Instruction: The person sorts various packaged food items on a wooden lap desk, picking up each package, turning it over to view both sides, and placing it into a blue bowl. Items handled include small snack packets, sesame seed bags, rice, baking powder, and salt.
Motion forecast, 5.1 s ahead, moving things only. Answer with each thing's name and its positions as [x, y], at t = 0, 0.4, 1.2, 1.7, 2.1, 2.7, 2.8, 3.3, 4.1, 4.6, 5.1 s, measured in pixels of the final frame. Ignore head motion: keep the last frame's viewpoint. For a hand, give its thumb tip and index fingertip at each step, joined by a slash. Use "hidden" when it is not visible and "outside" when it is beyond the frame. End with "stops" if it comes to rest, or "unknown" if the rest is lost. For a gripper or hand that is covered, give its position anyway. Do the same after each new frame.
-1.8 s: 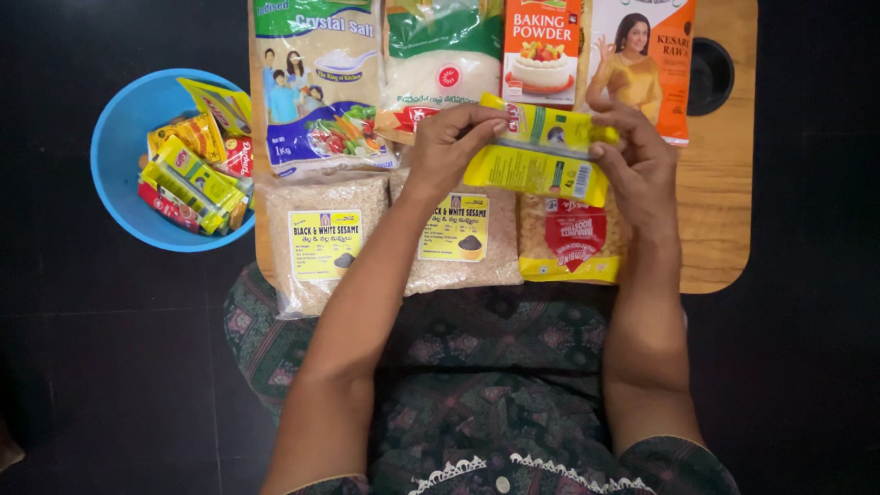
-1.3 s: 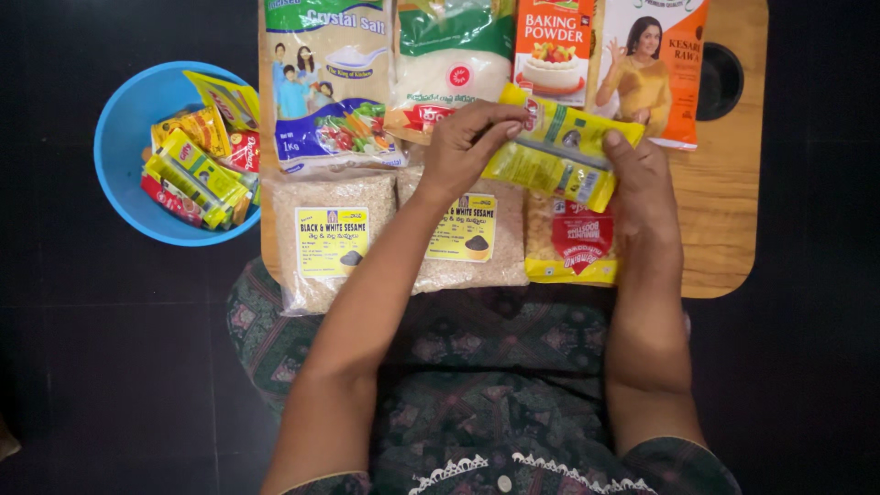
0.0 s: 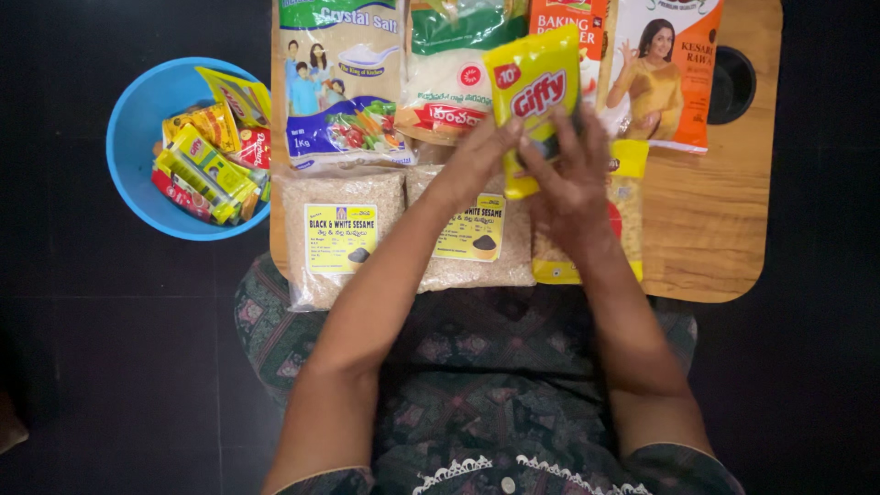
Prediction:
small yellow Giffy packet: [536, 110] [541, 102] [230, 75] [218, 172] stops
yellow and red pasta packet: [591, 220] [591, 220] [591, 220] [591, 220] [591, 220] [591, 220] [584, 228] [636, 174] [588, 133] [570, 116] [695, 84]
left hand: [518, 122]/[531, 98] [527, 127]/[505, 72] [229, 70]/[172, 47] [242, 95]/[189, 61] [528, 125]/[532, 97] [539, 136]/[543, 122] [539, 137]/[543, 121] [565, 191]/[571, 130] [550, 147]/[555, 120] [528, 123]/[533, 102] [554, 160]/[546, 78]
right hand: [530, 176]/[525, 142] [585, 144]/[605, 114] [589, 141]/[588, 127] [615, 138]/[617, 123] [687, 141]/[697, 124] [601, 182]/[626, 163] [609, 179]/[625, 164] [728, 131]/[717, 130] [591, 164]/[591, 136] [585, 176]/[586, 131] [648, 169]/[689, 122]

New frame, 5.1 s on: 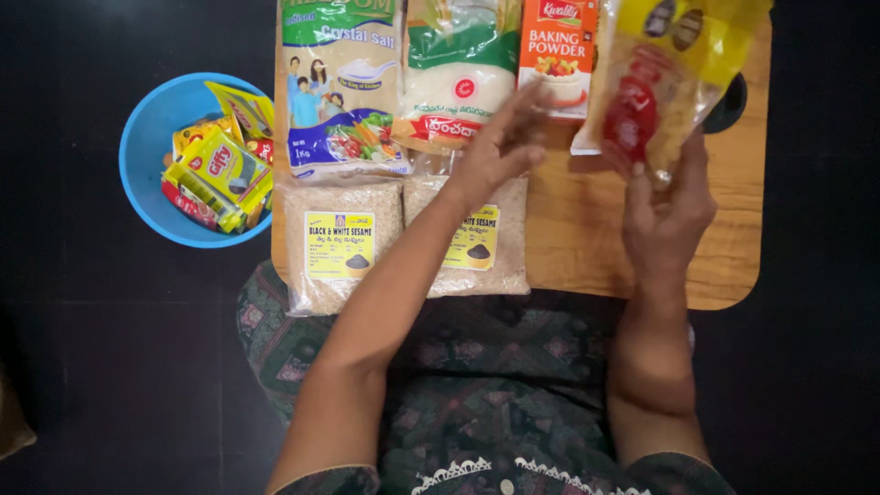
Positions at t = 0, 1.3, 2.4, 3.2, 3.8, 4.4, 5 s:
yellow and red pasta packet: [667, 83] [575, 121] [586, 121] [542, 126] [563, 114] [572, 128] [590, 148]
left hand: [544, 160]/[535, 81] [538, 164]/[539, 106] [535, 152]/[532, 97] [517, 147]/[538, 135] [534, 153]/[532, 102] [532, 164]/[541, 119] [526, 150]/[559, 120]
right hand: [634, 167]/[672, 122] [603, 140]/[601, 123] [588, 154]/[593, 124] [589, 151]/[610, 117] [600, 142]/[600, 115] [590, 153]/[598, 118] [595, 169]/[609, 188]

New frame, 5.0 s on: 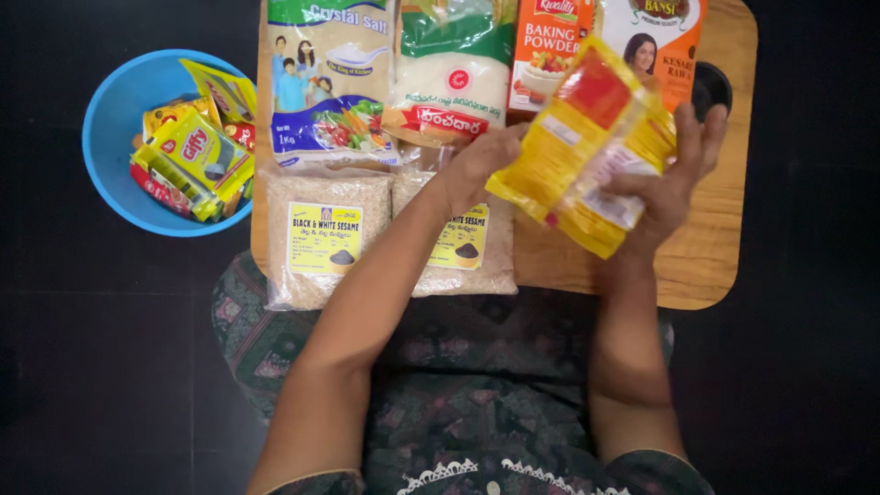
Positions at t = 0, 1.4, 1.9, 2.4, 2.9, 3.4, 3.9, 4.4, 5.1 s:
yellow and red pasta packet: [588, 148] [206, 60] [155, 143] stops
clear sesame seed bag with yellow label: [455, 235] [455, 235] [455, 235] [444, 241] [534, 160] [526, 150] stops
left hand: [524, 147]/[556, 118] [139, 70]/[127, 52] [276, 71]/[225, 20] [461, 109]/[461, 80] [489, 163]/[481, 101] [480, 149]/[478, 98] [485, 177]/[485, 107] [483, 177]/[484, 116] [484, 180]/[483, 117]
right hand: [594, 169]/[607, 189] [605, 136]/[604, 114] [564, 151]/[560, 155] [485, 207]/[506, 208] [601, 145]/[604, 140] [538, 179]/[538, 147] [543, 170]/[546, 136] stops

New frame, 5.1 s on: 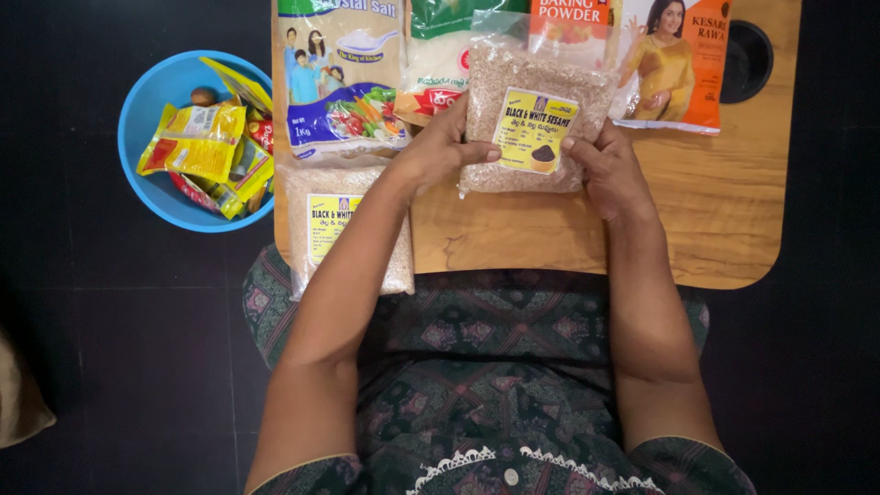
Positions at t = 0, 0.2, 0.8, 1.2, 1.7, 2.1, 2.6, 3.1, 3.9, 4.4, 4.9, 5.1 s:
clear sesame seed bag with yellow label: [536, 121] [536, 121] [633, 78] [509, 96] [526, 129] [539, 115] [542, 115] [540, 112] [235, 70] [173, 129] [195, 133] [195, 133]
clear sesame seed bag with yellow label: [346, 228] [346, 228] [346, 228] [346, 228] [346, 228] [346, 228] [346, 228] [346, 228] [346, 228] [346, 228] [354, 238] [394, 245]
left hand: [499, 156]/[497, 91] [498, 154]/[497, 92] [505, 185]/[516, 87] [485, 168]/[507, 166] [481, 162]/[496, 156] [494, 149]/[500, 107] [497, 149]/[503, 114] [495, 143]/[499, 109] [209, 65]/[179, 30] [197, 137]/[162, 97] [360, 211]/[312, 170] [390, 204]/[371, 189]
right hand: [566, 142]/[564, 108] [566, 142]/[564, 109] [628, 154]/[644, 136] [514, 205]/[510, 157] [572, 147]/[564, 122] [583, 138]/[580, 105] [587, 136]/[586, 103] [588, 133]/[582, 102] [618, 116]/[609, 102] [609, 118]/[604, 104] [590, 125]/[583, 115] [564, 138]/[556, 130]

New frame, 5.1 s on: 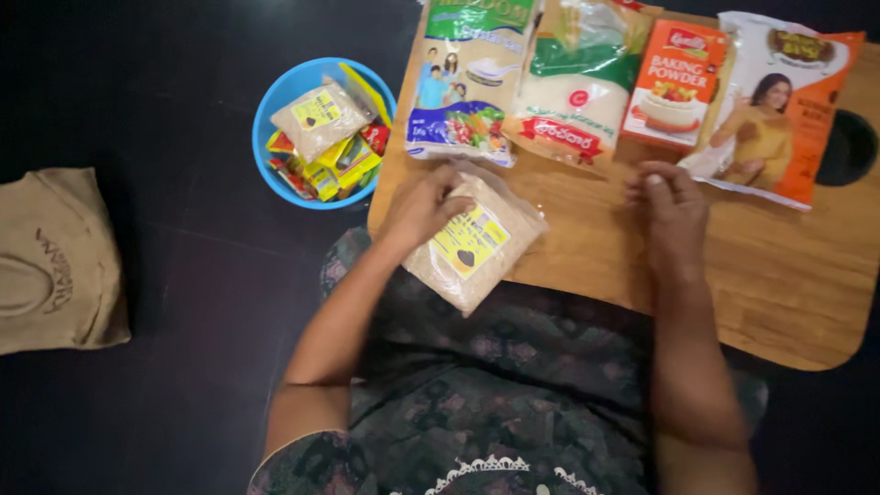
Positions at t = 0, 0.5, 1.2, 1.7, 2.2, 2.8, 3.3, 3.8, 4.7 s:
clear sesame seed bag with yellow label: [474, 239] [606, 182] [610, 181] [600, 189] [610, 197] [601, 183] [601, 184] [603, 183] [566, 198]
left hand: [473, 205]/[457, 189] [567, 166]/[556, 144] [571, 190]/[573, 133] [554, 152]/[571, 141] [553, 151]/[574, 138] [556, 148]/[575, 154] [562, 151]/[580, 140] [561, 153]/[568, 139] [566, 177]/[588, 184]
right hand: [650, 177]/[643, 169] [607, 205]/[605, 179] [625, 207]/[629, 173] [658, 175]/[634, 168] [660, 174]/[647, 163] [640, 181]/[642, 154] [644, 178]/[643, 154] [652, 176]/[646, 155] [581, 210]/[622, 156]

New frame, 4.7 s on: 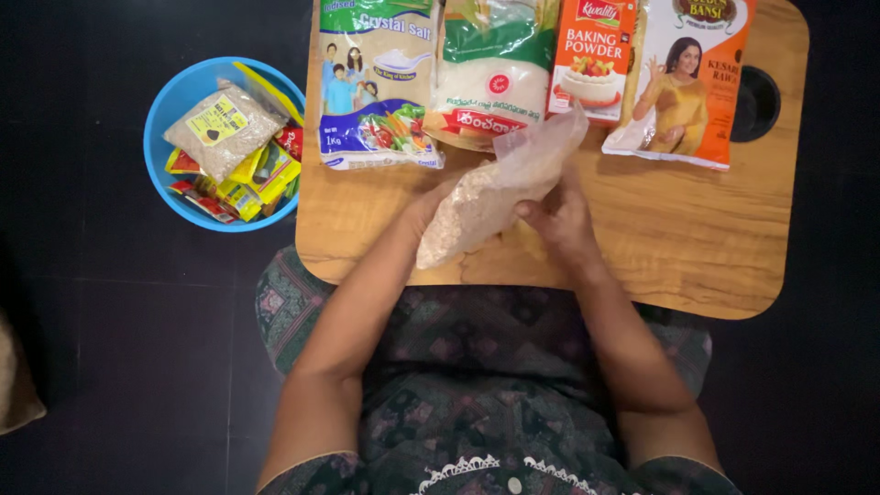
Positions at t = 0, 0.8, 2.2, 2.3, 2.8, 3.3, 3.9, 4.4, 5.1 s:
clear sesame seed bag with yellow label: [498, 193] [552, 170] [555, 148] [553, 160] [552, 158] [227, 82] [211, 134] [259, 167] [260, 177]
left hand: [498, 168]/[522, 170] [513, 203]/[513, 143] [505, 196]/[507, 134] [508, 202]/[513, 143] [516, 200]/[522, 152] [219, 113]/[179, 80] [208, 177]/[191, 144] [267, 171]/[273, 146] [553, 144]/[574, 93]
right hand: [516, 201]/[548, 141] [616, 173]/[607, 131] [566, 193]/[571, 158] [564, 195]/[568, 168] [601, 178]/[590, 141] [652, 146]/[626, 129] [623, 152]/[616, 132] [589, 161]/[587, 140] [590, 158]/[584, 148]

